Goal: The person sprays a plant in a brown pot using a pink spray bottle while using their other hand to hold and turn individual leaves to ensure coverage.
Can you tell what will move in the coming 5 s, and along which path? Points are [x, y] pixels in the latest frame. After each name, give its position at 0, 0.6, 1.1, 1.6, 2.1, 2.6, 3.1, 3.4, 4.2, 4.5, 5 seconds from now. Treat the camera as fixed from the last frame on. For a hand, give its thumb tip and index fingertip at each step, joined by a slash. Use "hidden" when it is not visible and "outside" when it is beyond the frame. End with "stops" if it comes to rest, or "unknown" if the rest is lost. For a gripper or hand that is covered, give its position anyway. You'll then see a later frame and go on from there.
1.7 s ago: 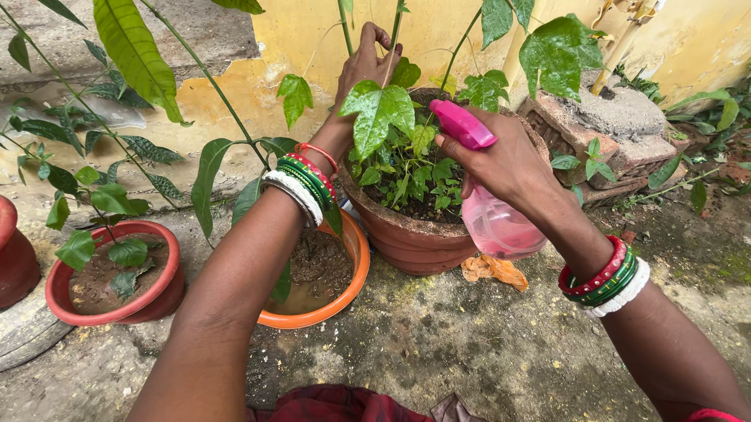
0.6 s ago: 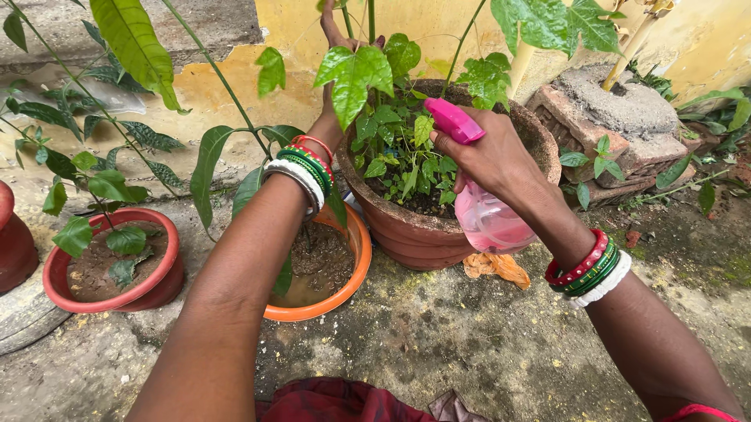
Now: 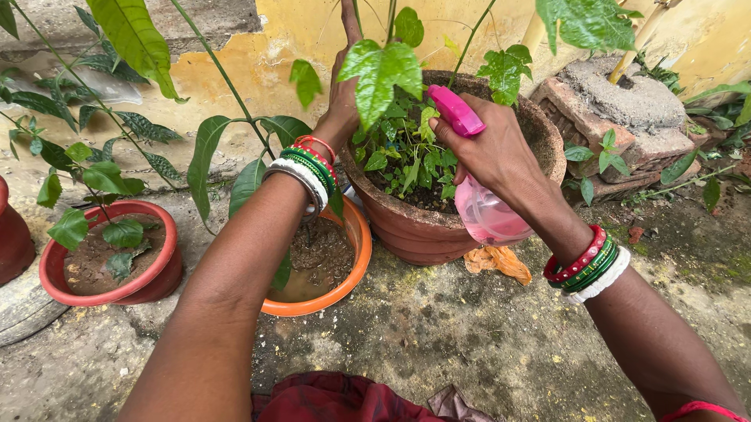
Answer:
pink spray bottle: [483, 188] [491, 190] [482, 174] [480, 167] [480, 176] [485, 184] [476, 181] [475, 180] [468, 182] [469, 180] [459, 197]
leafy plant with lobed leaves: [401, 100] [417, 107] [419, 105] [415, 107] [418, 104] [421, 100] [416, 98] [415, 100] [410, 96] [412, 93] [414, 90]
left hand: [388, 63]/[363, 20] [394, 71]/[391, 69] [391, 93]/[386, 95] [380, 113]/[390, 84] [380, 114]/[393, 83] [387, 113]/[391, 98] [385, 116]/[390, 97] [383, 117]/[388, 95] [367, 74]/[375, 78] [372, 65]/[380, 70] [381, 54]/[402, 68]
right hand: [433, 125]/[443, 114] [445, 125]/[451, 122] [459, 107]/[470, 93] [463, 156]/[460, 97] [460, 142]/[456, 107] [455, 147]/[449, 98] [437, 144]/[436, 137] [437, 141]/[437, 132] [424, 147]/[419, 133] [427, 142]/[431, 138] [421, 154]/[436, 122]

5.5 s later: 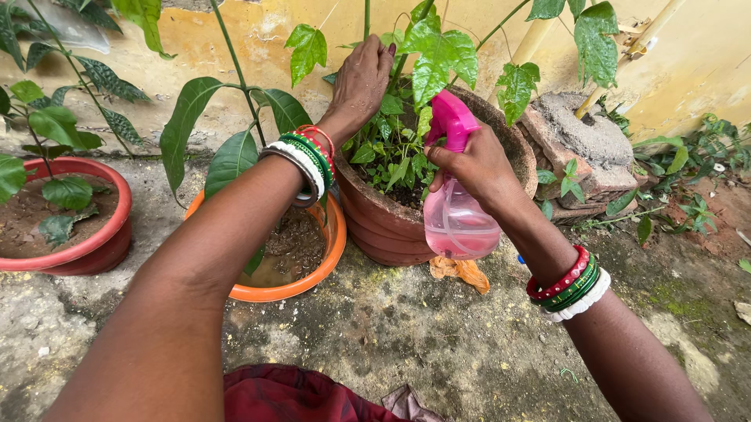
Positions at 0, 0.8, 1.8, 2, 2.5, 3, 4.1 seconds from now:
pink spray bottle: [460, 197] [491, 184] [536, 182] [526, 188] [528, 182] [536, 189] [633, 200]
leafy plant with lobed leaves: [415, 94] [423, 80] [420, 81] [422, 78] [423, 77] [434, 77] [478, 106]
left hand: [387, 51]/[382, 64] outside [365, 32]/[371, 40] [382, 43]/[381, 50] outside outside [546, 10]/outside
right hand: [429, 154]/[432, 138] [470, 147]/[471, 94] [514, 140]/[518, 57] [499, 148]/[495, 72] [502, 139]/[503, 73] [508, 140]/[505, 98] [615, 144]/[636, 47]

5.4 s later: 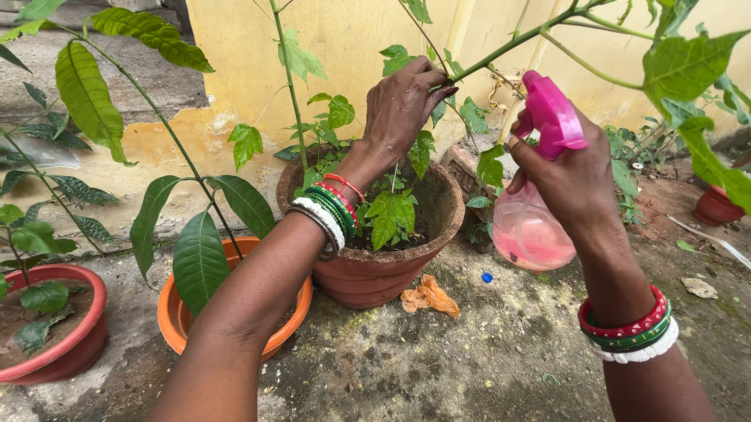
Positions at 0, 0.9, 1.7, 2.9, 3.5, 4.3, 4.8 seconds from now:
pink spray bottle: [536, 199] [502, 214] [475, 219] [434, 233] [438, 242] [449, 231] [453, 235]
leafy plant with lobed leaves: [411, 158] [389, 146] [364, 153] [350, 153] stops
left hand: [452, 91]/[447, 83] [400, 43]/[417, 12] [349, 53]/[378, 61] [349, 71]/[398, 77] [361, 81]/[403, 99] [354, 79]/[390, 103] [342, 72]/[379, 95]
right hand: [511, 142]/[520, 126] [469, 169]/[466, 125] [437, 175]/[433, 141] [389, 192]/[388, 171] [396, 208]/[394, 185] [409, 185]/[412, 170] [411, 193]/[415, 178]

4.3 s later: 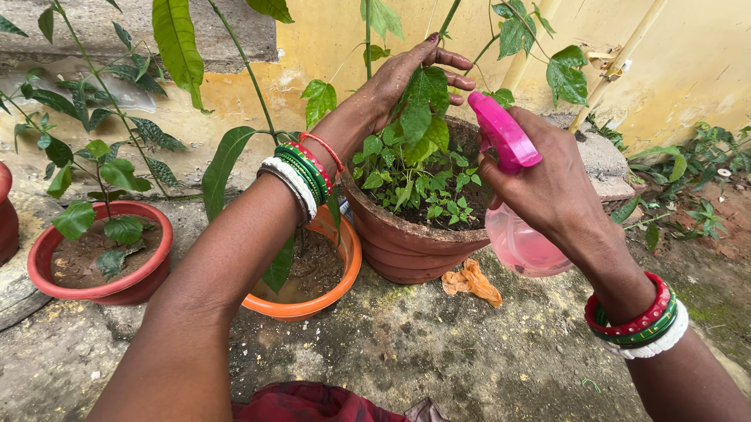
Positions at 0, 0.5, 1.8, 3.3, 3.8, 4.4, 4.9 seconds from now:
pink spray bottle: [523, 211] [524, 216] [499, 223] [509, 221] [513, 220] [504, 215] [498, 218]
right hand: [486, 156]/[492, 139] [485, 165]/[491, 150] [458, 178]/[458, 157] [471, 174]/[474, 154] [481, 172]/[486, 158] [471, 165]/[478, 141] [465, 175]/[470, 150]

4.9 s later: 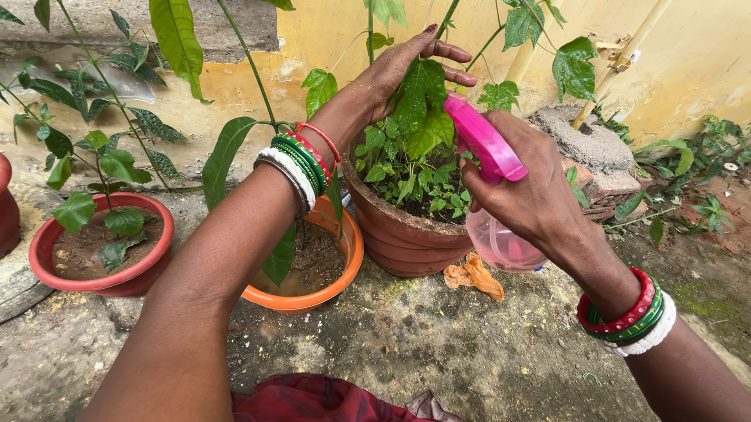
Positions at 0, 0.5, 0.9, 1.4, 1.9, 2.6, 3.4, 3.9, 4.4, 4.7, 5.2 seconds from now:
pink spray bottle: [501, 211] [505, 220] [499, 209] [496, 181] [485, 194] [485, 175] [472, 202] [470, 202] [472, 203] [473, 209] [452, 255]
leafy plant with lobed leaves: [422, 114] [419, 112] [415, 113] [421, 111] [417, 111] [432, 118] [429, 128] [433, 126] [431, 124] [426, 128] [427, 144]
left hand: [434, 26]/[465, 58] [430, 20]/[463, 55] [403, 1]/[431, 9] [365, 67]/[375, 62] [428, 107]/[437, 128] [436, 152]/[442, 155] [412, 173]/[405, 161] [408, 146]/[423, 149] [410, 156]/[415, 148] [398, 139]/[393, 141] [403, 141]/[396, 133]
right hand: [467, 167]/[473, 141] [467, 174]/[468, 150] [474, 166]/[464, 143] [485, 137]/[497, 108] [472, 176]/[483, 130] [480, 148]/[488, 136] [458, 184]/[490, 160] [455, 176]/[492, 138] [471, 176]/[513, 133] [481, 168]/[518, 133] [450, 192]/[460, 167]

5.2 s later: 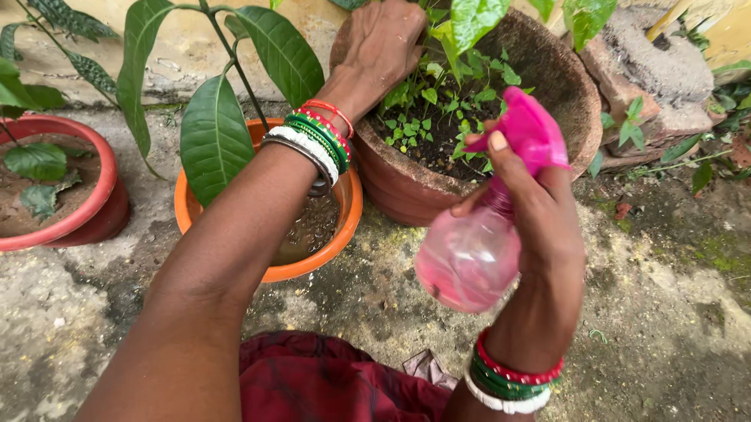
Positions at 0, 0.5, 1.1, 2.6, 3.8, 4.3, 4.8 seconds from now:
pink spray bottle: [483, 229] [449, 225] [446, 231] [457, 243] [462, 236] [470, 239] [449, 230]
leafy plant with lobed leaves: [452, 53] [441, 56] [444, 60] [438, 54] [442, 54] [441, 53] [436, 26]
left hand: [418, 45]/[409, 32] [406, 47]/[405, 28] [397, 42]/[394, 26] [400, 47]/[388, 22] [423, 61]/[420, 28] [467, 60]/[457, 23] outside
right hand: [496, 140]/[510, 96] [467, 143]/[467, 121] [450, 145]/[454, 125] [444, 158]/[450, 167] [453, 156]/[456, 162] [465, 157]/[468, 157] [445, 148]/[445, 137]

